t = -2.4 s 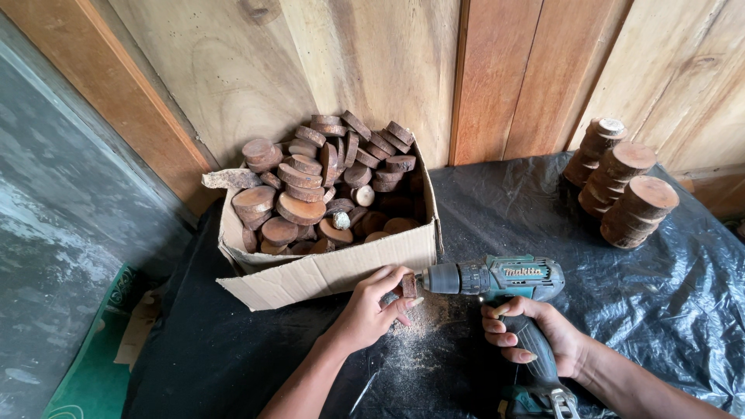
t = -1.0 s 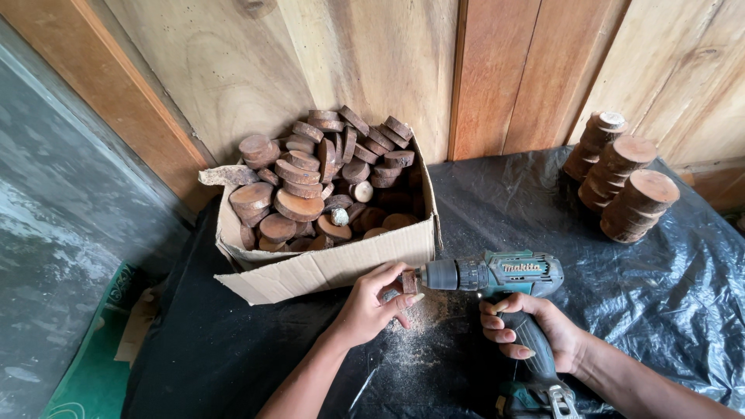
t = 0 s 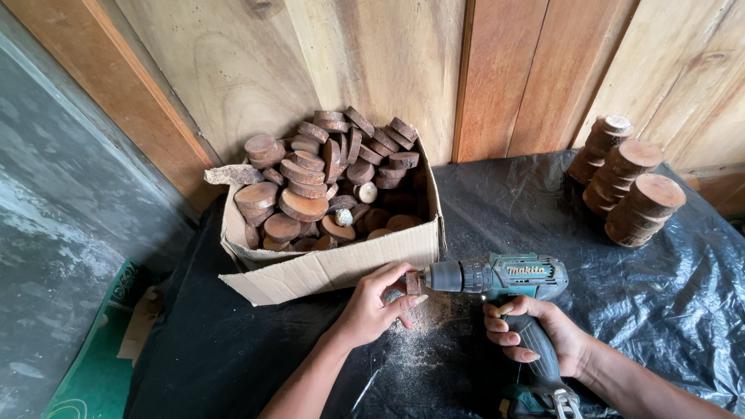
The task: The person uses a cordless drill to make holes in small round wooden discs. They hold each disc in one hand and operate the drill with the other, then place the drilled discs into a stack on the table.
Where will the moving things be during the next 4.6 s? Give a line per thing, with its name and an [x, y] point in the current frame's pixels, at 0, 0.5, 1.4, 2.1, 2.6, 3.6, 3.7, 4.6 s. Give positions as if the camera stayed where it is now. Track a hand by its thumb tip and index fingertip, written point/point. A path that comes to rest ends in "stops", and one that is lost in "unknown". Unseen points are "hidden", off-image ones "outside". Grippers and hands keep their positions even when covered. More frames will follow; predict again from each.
small thick wooden disc: [413, 283] [413, 279] [409, 276] [408, 274] [406, 273] [394, 277] [394, 279] [400, 281]
left hand: [421, 299]/[425, 270] [420, 297]/[422, 271] [415, 292]/[416, 269] [414, 290]/[414, 268] [411, 289]/[412, 266] [376, 286]/[406, 261] [378, 287]/[407, 262] [382, 288]/[409, 262]
right hand: [502, 312]/[499, 315] [505, 312]/[498, 314] [507, 309]/[499, 310] [509, 308]/[500, 310] [512, 307]/[503, 308] [511, 307]/[476, 306] [509, 307]/[475, 307] [501, 304]/[483, 320]

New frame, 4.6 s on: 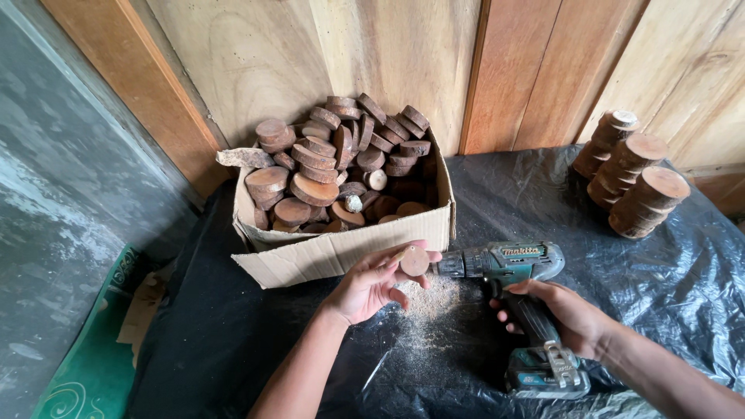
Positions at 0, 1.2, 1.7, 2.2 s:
small thick wooden disc: [414, 261] [423, 268] [424, 274] [431, 268]
left hand: [397, 267]/[423, 243] [420, 287]/[438, 264] [439, 292]/[427, 262] [436, 286]/[432, 253]
right hand: [510, 287]/[492, 303] [445, 234]/[451, 248] [427, 290]/[438, 267] [434, 277]/[427, 263]

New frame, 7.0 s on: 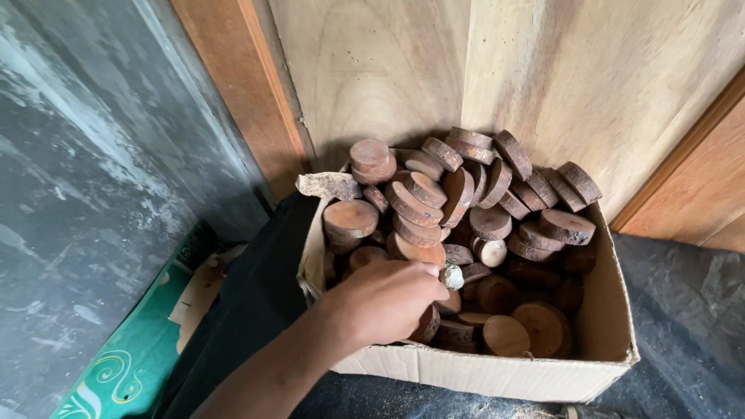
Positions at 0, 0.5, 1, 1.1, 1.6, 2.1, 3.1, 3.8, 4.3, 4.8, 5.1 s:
teal Makita cordless drill: [611, 416] [611, 416] [611, 416] [611, 416] [611, 416] [611, 416] outside outside outside outside outside
round wooden disc with orange face: [428, 298] [434, 290] [545, 311] [556, 330] outside outside outside outside outside outside outside
left hand: [400, 301]/[442, 312] [426, 286]/[424, 287] [540, 316]/[530, 293] [556, 357]/[546, 296] outside/[558, 388] outside outside outside outside outside outside

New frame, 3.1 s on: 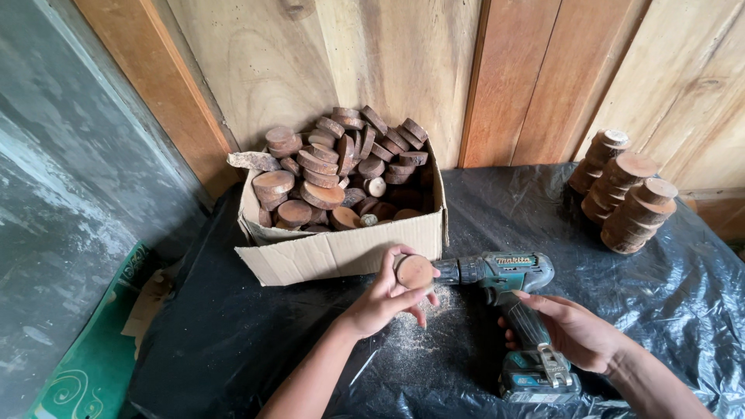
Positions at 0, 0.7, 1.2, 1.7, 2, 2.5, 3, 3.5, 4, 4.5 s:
teal Makita cordless drill: [513, 283] [601, 273] [576, 270] [539, 286] stops
left hand: [420, 291]/[416, 258] [384, 255]/[424, 250] [390, 257]/[422, 244] [385, 254]/[418, 250] [385, 253]/[421, 253] [394, 257]/[429, 257] [399, 261]/[426, 255] [397, 260]/[426, 254] [408, 265]/[426, 258] [411, 269]/[427, 258]
right hand: [522, 295]/[502, 309] [626, 278]/[564, 271] [572, 288]/[534, 275] [527, 300]/[498, 294] [521, 301]/[496, 301] stops

